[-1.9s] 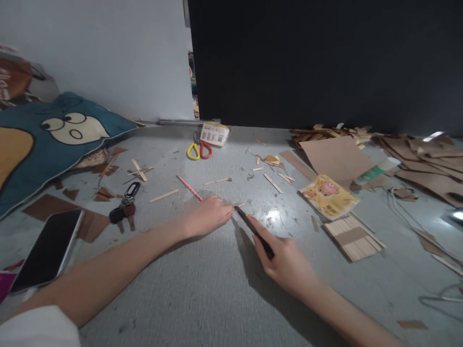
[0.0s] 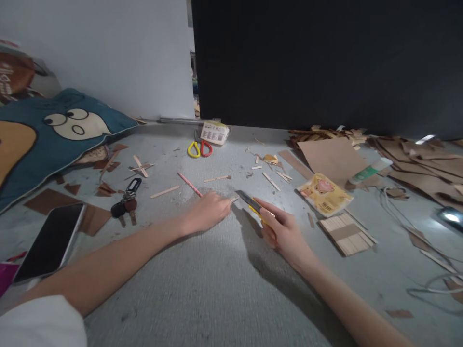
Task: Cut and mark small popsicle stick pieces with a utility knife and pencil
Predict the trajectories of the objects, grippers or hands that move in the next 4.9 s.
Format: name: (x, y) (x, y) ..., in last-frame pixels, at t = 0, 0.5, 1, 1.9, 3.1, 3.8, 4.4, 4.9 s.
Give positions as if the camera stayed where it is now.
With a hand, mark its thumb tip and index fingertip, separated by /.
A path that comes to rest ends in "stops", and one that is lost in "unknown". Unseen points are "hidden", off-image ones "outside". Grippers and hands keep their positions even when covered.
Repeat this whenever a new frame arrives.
yellow and black utility knife: (256, 209) (256, 216) (254, 220) (250, 226) (245, 220) stops
right hand: (259, 208)/(250, 201) (256, 224)/(250, 204) (254, 227)/(247, 205) (252, 232)/(243, 211) (249, 227)/(239, 208) (253, 227)/(244, 208) stops

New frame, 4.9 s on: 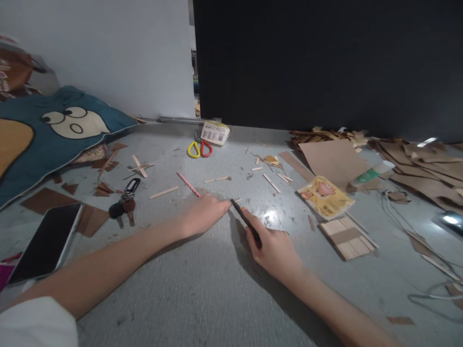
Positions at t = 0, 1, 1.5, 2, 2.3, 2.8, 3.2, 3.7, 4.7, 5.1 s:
yellow and black utility knife: (247, 224) (244, 220) (245, 221) (246, 221) (247, 220) (259, 213) (255, 219) (252, 222) (259, 224) (257, 227)
right hand: (251, 229)/(243, 211) (248, 226)/(240, 208) (249, 228)/(241, 209) (247, 228)/(242, 209) (245, 223)/(239, 211) (257, 220)/(252, 203) (255, 228)/(250, 205) (253, 232)/(247, 209) (259, 231)/(253, 211) (259, 236)/(250, 213)

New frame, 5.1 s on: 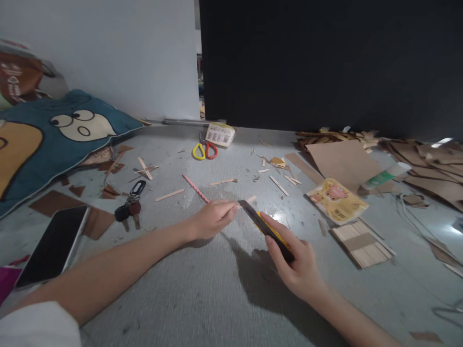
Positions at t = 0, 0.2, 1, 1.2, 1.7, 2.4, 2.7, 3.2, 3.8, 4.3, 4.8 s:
yellow and black utility knife: (267, 231) (266, 232) (258, 232) (256, 233) (253, 226) (263, 226) (258, 229) (255, 229) (266, 219) (258, 229) (256, 230)
left hand: (238, 208)/(226, 218) (237, 208)/(226, 218) (231, 213)/(228, 221) (231, 212)/(227, 220) (230, 212)/(228, 219) (230, 207)/(224, 215) (231, 207)/(225, 216) (226, 209)/(225, 216) (228, 208)/(224, 214) (232, 207)/(227, 213) (233, 209)/(228, 214)
right hand: (268, 240)/(259, 216) (268, 242)/(257, 217) (260, 241)/(251, 218) (259, 242)/(251, 219) (257, 235)/(248, 214) (266, 234)/(258, 212) (260, 236)/(251, 215) (257, 240)/(249, 220) (268, 230)/(261, 211) (262, 236)/(253, 220) (257, 236)/(249, 220)

